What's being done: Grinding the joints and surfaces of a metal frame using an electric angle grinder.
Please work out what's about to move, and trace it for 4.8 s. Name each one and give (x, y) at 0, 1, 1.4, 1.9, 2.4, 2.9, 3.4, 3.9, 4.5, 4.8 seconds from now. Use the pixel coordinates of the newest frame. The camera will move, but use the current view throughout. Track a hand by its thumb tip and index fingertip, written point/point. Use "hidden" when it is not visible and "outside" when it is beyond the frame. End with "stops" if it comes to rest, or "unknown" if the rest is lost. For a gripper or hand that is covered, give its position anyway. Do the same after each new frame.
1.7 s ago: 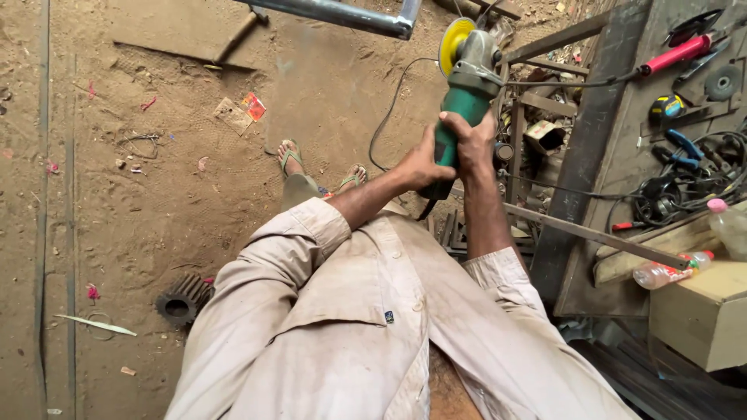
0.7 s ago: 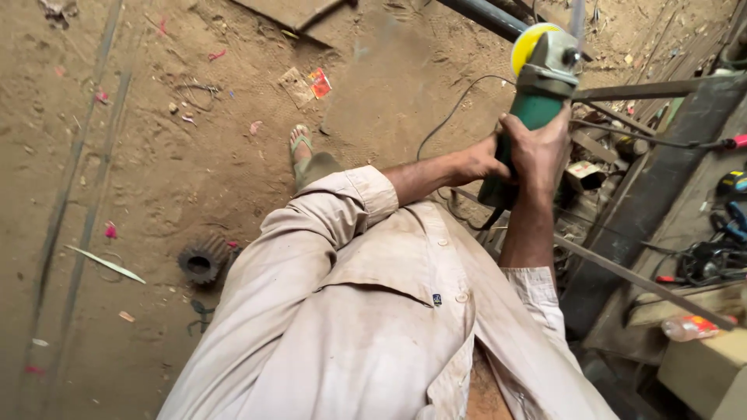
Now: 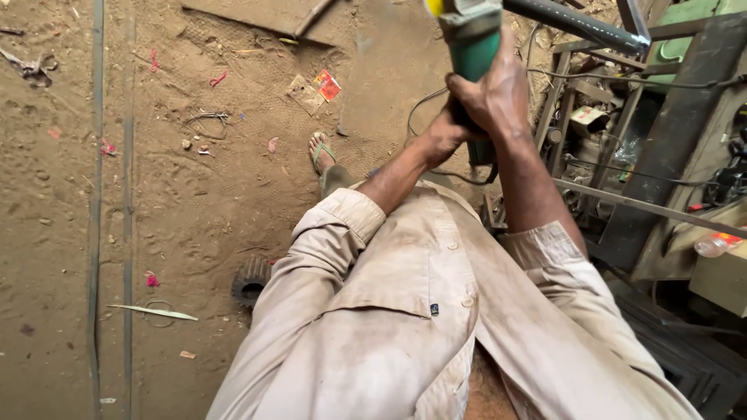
green angle grinder: (475, 56) (600, 85) (623, 178) (586, 254) (574, 262) (565, 269) (582, 273) (603, 298) (624, 275) (566, 259)
left hand: (486, 139)/(488, 86) (490, 162)/(511, 119) (469, 39)/outside (437, 14)/outside outside outside outside outside outside outside
right hand: (456, 77)/(499, 27) (576, 85)/(605, 68) (622, 173)/(625, 166) (589, 247)/(583, 253) unknown

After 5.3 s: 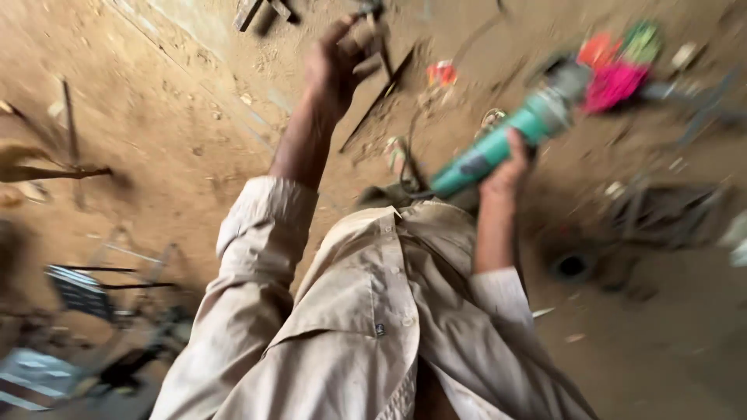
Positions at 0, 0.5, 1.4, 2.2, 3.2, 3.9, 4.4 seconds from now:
green angle grinder: (517, 134) (402, 95) (370, 70) (369, 73) (393, 116) (688, 116) outside
left hand: (354, 38)/(363, 30) (369, 167)/(345, 168) (371, 141)/(337, 91) (368, 149)/(335, 95) (367, 194)/(360, 133) (584, 161)/(592, 149) outside
right hand: (514, 127)/(517, 115) (394, 96)/(407, 82) (372, 84)/(343, 69) (371, 91)/(347, 73) (388, 119)/(387, 103) (717, 113)/(693, 75) outside

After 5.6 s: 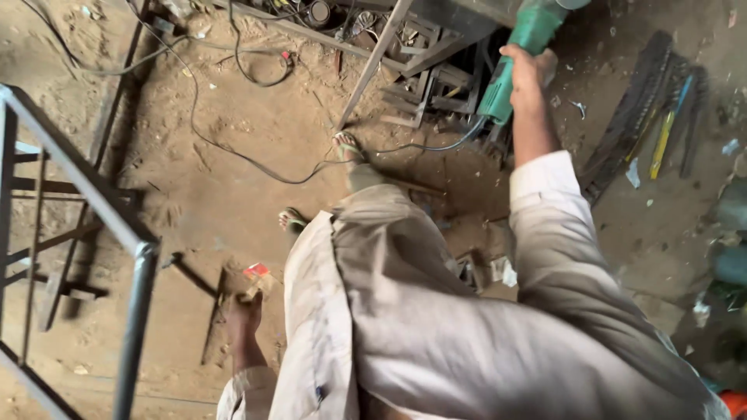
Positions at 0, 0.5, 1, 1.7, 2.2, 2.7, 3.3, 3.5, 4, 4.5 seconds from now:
green angle grinder: (529, 41) outside outside outside outside outside hidden hidden hidden hidden
long rusty square metal tube: (382, 47) (382, 47) (382, 47) (314, 46) (268, 73) (282, 133) (273, 184) (279, 175) (276, 184) (284, 177)
left hand: (260, 290)/(240, 289) (295, 288)/(284, 293) (301, 259)/(290, 265) (330, 268)/(324, 276) (315, 297)/(310, 300) (170, 276)/(170, 286) (139, 240)/(138, 248) (151, 245)/(145, 257) (143, 228)/(154, 228) (158, 248)/(115, 251)
right hand: (504, 50)/(532, 44) outside outside (290, 17)/(305, 21) (266, 9)/(272, 6) (298, 68)/(285, 68) (282, 161)/(255, 141) (286, 144)/(264, 122) (268, 149)/(248, 129) (287, 137)/(270, 118)

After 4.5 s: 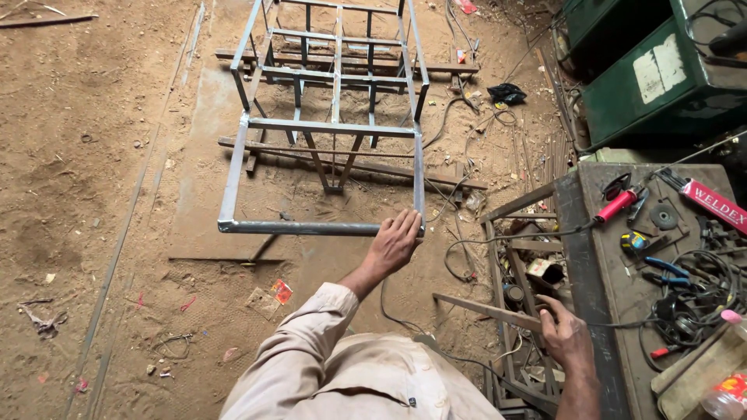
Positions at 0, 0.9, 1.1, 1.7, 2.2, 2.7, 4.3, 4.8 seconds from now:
long rusty square metal tube: (500, 314) (501, 312) (502, 313) (520, 316) (567, 303) (577, 297) (616, 290) (616, 290)
left hand: (422, 239)/(415, 215) (411, 240)/(429, 223) (400, 245)/(421, 233) (411, 247)/(425, 226) (413, 249)/(428, 227) (425, 225)/(419, 212) (422, 230)/(417, 216) (424, 224)/(417, 216)
right hand: (545, 311)/(543, 296) (547, 302)/(544, 287) (551, 306)/(548, 291) (592, 307)/(595, 302) (687, 287)/(682, 291) (698, 282)/(686, 284) unknown

